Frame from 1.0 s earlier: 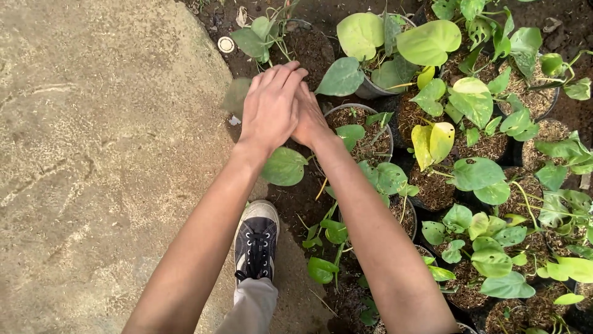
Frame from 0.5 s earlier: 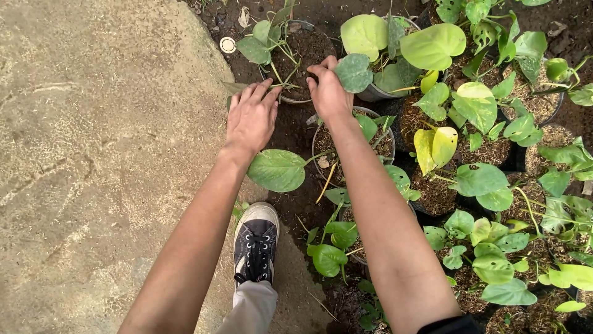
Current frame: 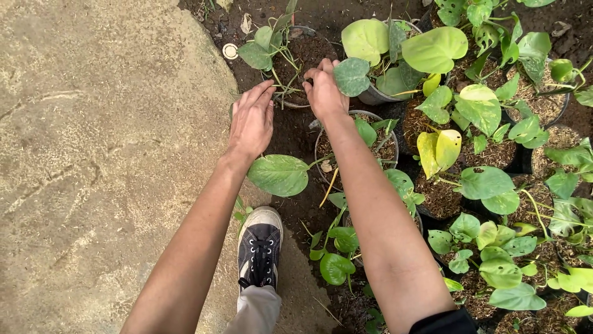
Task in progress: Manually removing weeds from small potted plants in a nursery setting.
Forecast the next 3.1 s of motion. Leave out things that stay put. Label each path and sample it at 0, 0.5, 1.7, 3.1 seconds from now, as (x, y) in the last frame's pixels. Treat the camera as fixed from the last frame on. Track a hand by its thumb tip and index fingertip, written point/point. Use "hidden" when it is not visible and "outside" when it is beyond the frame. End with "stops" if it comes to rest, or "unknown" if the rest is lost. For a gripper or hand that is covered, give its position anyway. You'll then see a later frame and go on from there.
pothos stem with large green leaf: (278, 175) (278, 175) (289, 118) (266, 139)
left hand: (271, 105)/(274, 86) (267, 109)/(273, 87) (338, 154)/(363, 147) (335, 176)/(337, 174)
right hand: (305, 87)/(308, 78) (303, 89)/(307, 78) (355, 213)/(357, 188) (388, 132)/(389, 126)

